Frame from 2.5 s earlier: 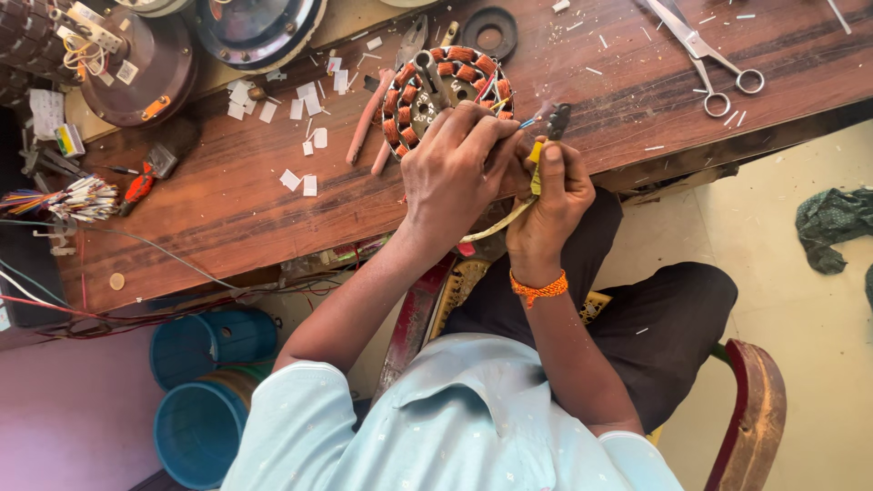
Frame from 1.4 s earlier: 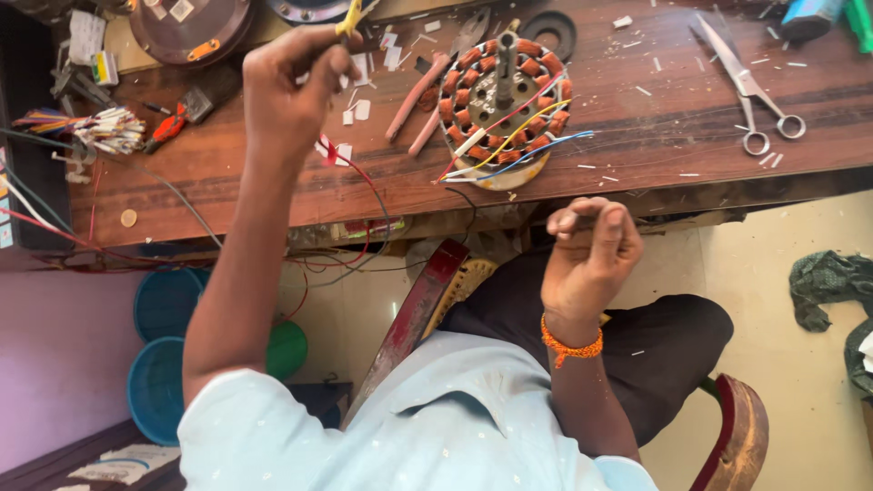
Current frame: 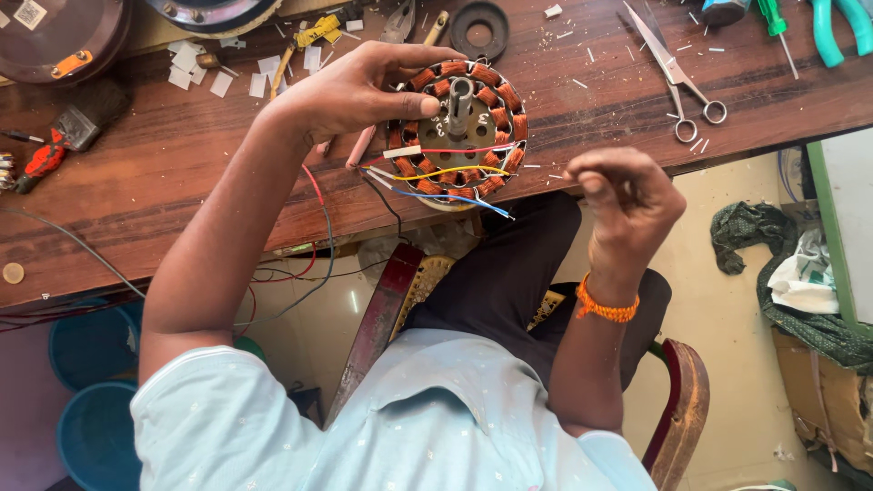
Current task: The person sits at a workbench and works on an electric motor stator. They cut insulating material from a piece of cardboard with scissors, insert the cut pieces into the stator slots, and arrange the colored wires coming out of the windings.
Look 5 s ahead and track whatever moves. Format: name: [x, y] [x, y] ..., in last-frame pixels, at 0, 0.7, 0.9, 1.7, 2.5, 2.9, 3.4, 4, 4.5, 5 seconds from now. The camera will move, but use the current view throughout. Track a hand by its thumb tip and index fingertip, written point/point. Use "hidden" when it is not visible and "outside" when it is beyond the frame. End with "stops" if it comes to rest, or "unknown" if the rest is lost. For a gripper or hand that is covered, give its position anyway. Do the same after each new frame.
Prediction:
motor stator with copper windings: [457, 130] [458, 127] [465, 126] [467, 125] [470, 125] [480, 116] stops
yellow-taped soldering probe with red lead: [319, 30] [319, 30] [319, 30] [319, 30] [319, 30] [319, 30] [319, 30] [319, 30] [319, 30] [360, 27]
bunch of red, yellow and blue lead wires: [450, 172] [457, 168] [463, 162] [466, 162] [467, 164] [471, 171] [519, 159] [523, 161] [493, 172] [493, 172]
left hand: [438, 114]/[460, 60] [440, 108]/[455, 58] [437, 109]/[454, 62] [443, 107]/[455, 60] [439, 111]/[451, 65] [416, 108]/[422, 61] [524, 172]/[526, 150] [534, 163]/[518, 147] [431, 97]/[428, 98] [363, 42]/[345, 19]
right hand: [585, 169]/[590, 160] [527, 142]/[533, 132] [555, 121]/[550, 119] [526, 184]/[549, 149] [528, 170]/[537, 155] [536, 157]/[548, 158] [579, 153]/[579, 134] [555, 159]/[562, 153] [633, 173]/[605, 148] [719, 211]/[680, 201]

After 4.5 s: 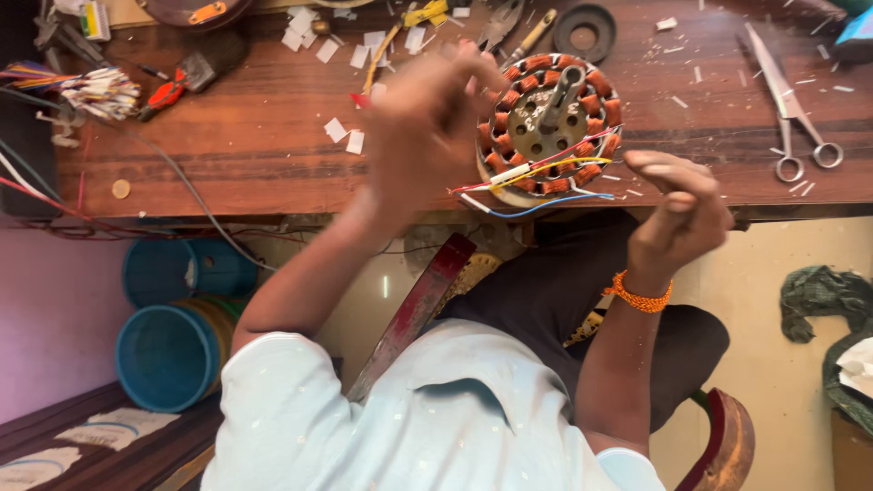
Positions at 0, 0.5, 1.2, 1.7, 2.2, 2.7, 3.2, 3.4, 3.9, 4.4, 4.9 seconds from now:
yellow-taped soldering probe with red lead: [426, 14] [440, 17] [607, 312] [713, 257] [724, 211] [712, 195] [662, 163] stops
bunch of red, yellow and blue lead wires: [542, 169] [542, 169] [542, 169] [578, 184] [581, 181] [589, 182] [594, 174] stops
left hand: [494, 85]/[491, 86] [439, 31]/[428, 7] [577, 319]/[568, 317] [606, 206]/[597, 187] [632, 175]/[622, 164] [631, 166]/[617, 163] [634, 150]/[611, 148] stops
right hand: [684, 195]/[660, 167] [772, 255]/[731, 239] [598, 323]/[577, 292] [719, 271]/[718, 233] [718, 223]/[721, 188] [712, 202]/[709, 186] [664, 170]/[659, 157] stops

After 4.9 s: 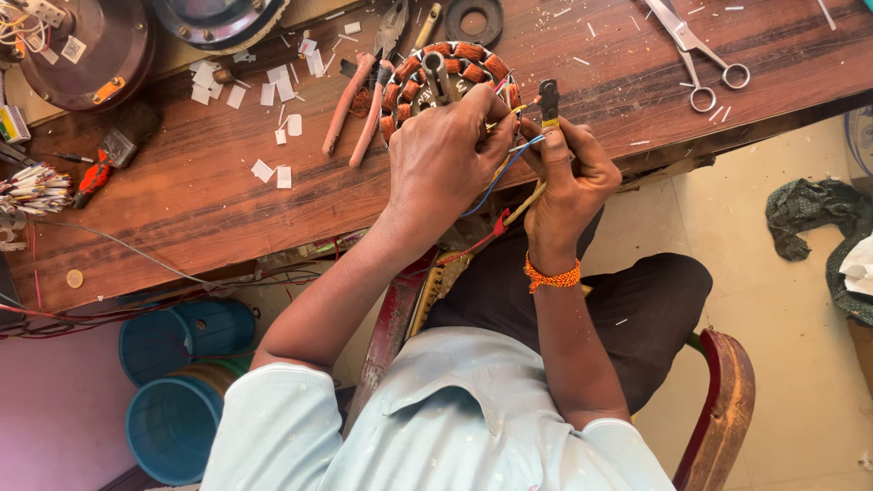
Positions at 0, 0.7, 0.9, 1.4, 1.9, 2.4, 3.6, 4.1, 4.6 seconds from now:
yellow-taped soldering probe with red lead: [550, 124] [552, 126] [550, 126] [551, 126] [550, 126] [551, 127] [514, 265] [238, 112] [304, 51]
bunch of red, yellow and blue lead wires: [506, 149] [507, 150] [508, 150] [507, 149] [505, 150] [507, 149] [479, 149] stops
left hand: [514, 117]/[492, 118] [515, 119]/[494, 118] [516, 117]/[492, 116] [513, 116]/[492, 115] [514, 117]/[492, 116] [514, 122]/[493, 118] [498, 334]/[494, 281] [247, 132]/[259, 118] [299, 66]/[295, 53]
right hand: [551, 129]/[547, 117] [554, 132]/[548, 122] [553, 132]/[547, 123] [553, 131]/[547, 124] [552, 133]/[546, 123] [552, 133]/[548, 123] [523, 261]/[513, 245] [569, 256]/[537, 260] [639, 212]/[606, 214]

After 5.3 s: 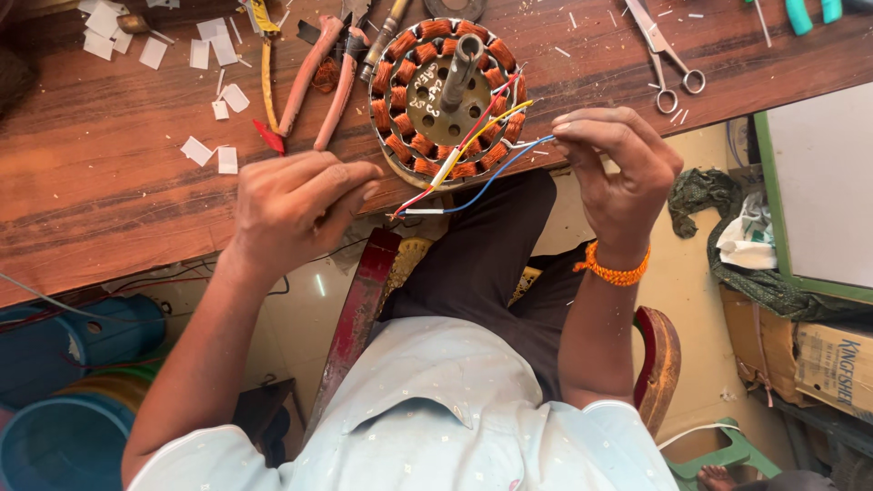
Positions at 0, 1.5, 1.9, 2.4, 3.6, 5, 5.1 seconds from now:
bunch of red, yellow and blue lead wires: [473, 145] [491, 149] [493, 145] [493, 150] [485, 142] [514, 123] [516, 123]
left hand: [376, 179]/[372, 171] [415, 229]/[408, 214] [410, 223]/[403, 209] [419, 220]/[411, 210] [403, 211]/[401, 202] [381, 216]/[382, 197] [384, 217]/[394, 205]
right hand: [558, 131]/[570, 124] [671, 185]/[661, 162] [557, 91]/[567, 83] [572, 75]/[572, 74] [584, 33]/[591, 17] [414, 213]/[414, 208] [421, 211]/[417, 209]

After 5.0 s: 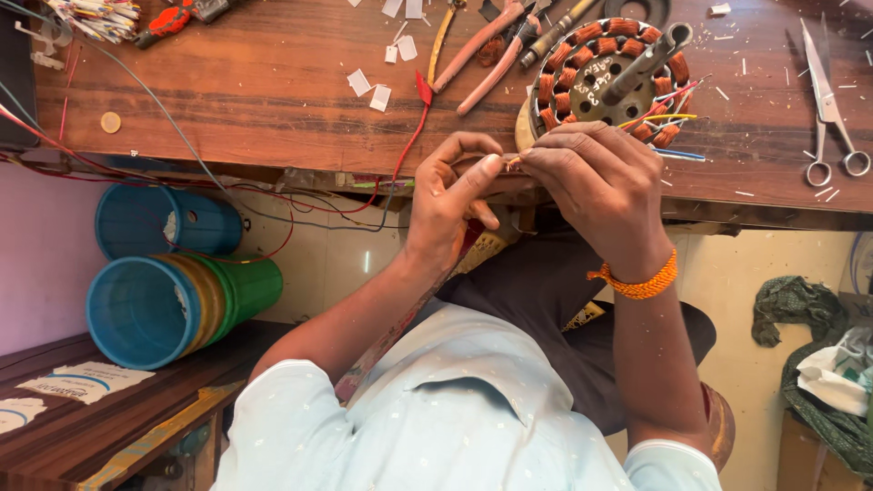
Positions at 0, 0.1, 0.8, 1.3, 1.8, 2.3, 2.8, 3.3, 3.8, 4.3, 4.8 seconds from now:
motor stator with copper windings: [611, 85] [611, 85] [611, 85] [611, 85] [611, 85] [611, 85] [611, 85] [611, 85] [621, 84] [634, 127] [633, 135]
bunch of red, yellow and blue lead wires: [644, 125] [647, 129] [658, 133] [663, 126] [666, 126] [670, 126] [662, 125] [667, 114] [612, 137] [577, 146] [582, 132]
left hand: [493, 160]/[498, 148] [494, 163]/[505, 159] [504, 157]/[511, 149] [520, 131]/[526, 123] [514, 136]/[529, 134] [510, 151]/[520, 148] [513, 158]/[511, 129] [488, 283]/[486, 255] [539, 162]/[532, 96] [488, 90]/[514, 58] [551, 50]/[568, 18]
right hand: [528, 163]/[534, 154] [535, 165]/[535, 157] [531, 161]/[539, 153] [542, 155]/[553, 146] [544, 139]/[552, 138] [546, 144]/[551, 142] [533, 133]/[542, 133] [564, 148]/[577, 130] [764, 77]/[702, 54] [780, 187]/[778, 172] [712, 179]/[726, 139]

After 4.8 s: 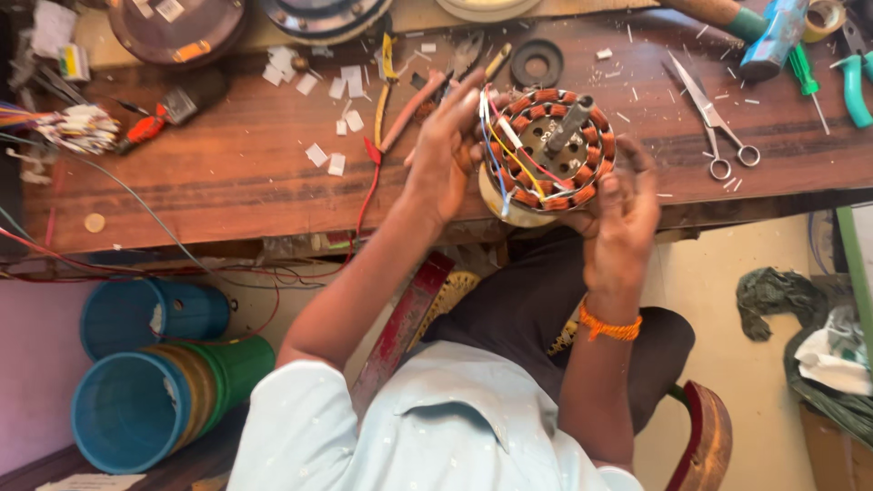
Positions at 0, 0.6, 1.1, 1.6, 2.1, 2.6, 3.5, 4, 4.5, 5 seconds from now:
motor stator with copper windings: [551, 150] [578, 121] stops
bunch of red, yellow and blue lead wires: [513, 157] [581, 152] [592, 163] [610, 190] [633, 171] [569, 154] [551, 189] [574, 190] [580, 190] [582, 187]
left hand: [470, 95]/[481, 71] [536, 122]/[529, 46] [553, 140]/[568, 90] [611, 180]/[627, 131] [624, 164]/[636, 122] [509, 119]/[520, 95] [472, 209]/[470, 198] [483, 221]/[487, 204] [487, 218]/[492, 205] [498, 217]/[496, 209]
right hand: [617, 172]/[624, 141] [634, 157]/[638, 141] [625, 131]/[632, 125] [620, 188]/[628, 167] [578, 183]/[594, 172] [606, 191]/[608, 171] [530, 244]/[534, 234] [509, 221]/[506, 210] [518, 220]/[518, 209] [526, 217]/[522, 206]

